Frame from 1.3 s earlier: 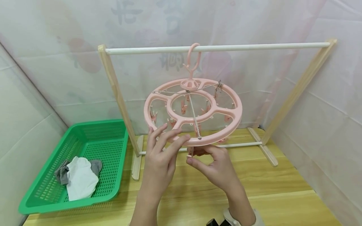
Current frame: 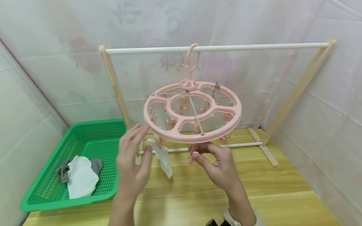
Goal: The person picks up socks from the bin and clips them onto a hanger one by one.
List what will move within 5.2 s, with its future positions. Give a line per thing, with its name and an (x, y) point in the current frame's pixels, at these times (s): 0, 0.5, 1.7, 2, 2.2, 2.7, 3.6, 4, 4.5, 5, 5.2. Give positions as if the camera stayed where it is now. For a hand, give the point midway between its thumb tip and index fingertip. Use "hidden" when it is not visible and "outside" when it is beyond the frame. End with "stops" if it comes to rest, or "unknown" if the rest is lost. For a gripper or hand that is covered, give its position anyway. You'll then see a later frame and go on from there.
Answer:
white sock: (83, 177) (83, 177) (87, 177) (87, 176) (88, 176) (86, 174) (100, 165) (118, 165) (145, 173) (164, 171) (171, 167)
left hand: (153, 137) (93, 141) (88, 168) (87, 170) (87, 171) (83, 165) (98, 152) (114, 148) (136, 155) (158, 155) (167, 154)
right hand: (198, 153) (197, 153) (199, 153) (199, 153) (200, 153) (200, 153) (200, 153) (200, 153) (202, 150) (204, 149) (205, 149)

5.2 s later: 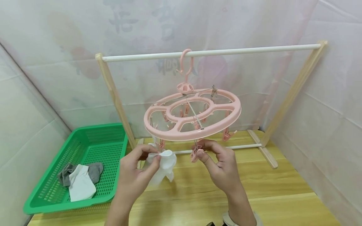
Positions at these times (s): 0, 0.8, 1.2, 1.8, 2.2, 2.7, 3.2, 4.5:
white sock: (161, 166) (180, 167) (181, 168) (184, 166) (182, 170) (184, 170) (185, 172) (177, 168)
left hand: (163, 157) (182, 160) (186, 161) (190, 162) (190, 160) (193, 161) (189, 158) (184, 144)
right hand: (201, 150) (206, 149) (205, 151) (203, 151) (201, 153) (202, 152) (199, 153) (209, 150)

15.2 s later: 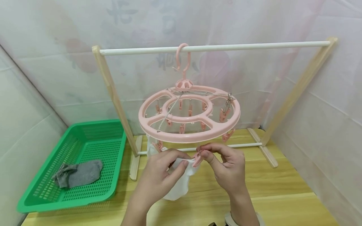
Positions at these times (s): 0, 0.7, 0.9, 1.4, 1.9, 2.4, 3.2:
white sock: (180, 181) (184, 179) (184, 179) (184, 180) (183, 180) (188, 173) (187, 176)
left hand: (194, 162) (198, 164) (199, 165) (199, 164) (196, 162) (190, 155) (193, 143)
right hand: (207, 152) (208, 152) (207, 152) (206, 153) (204, 152) (204, 153) (201, 156)

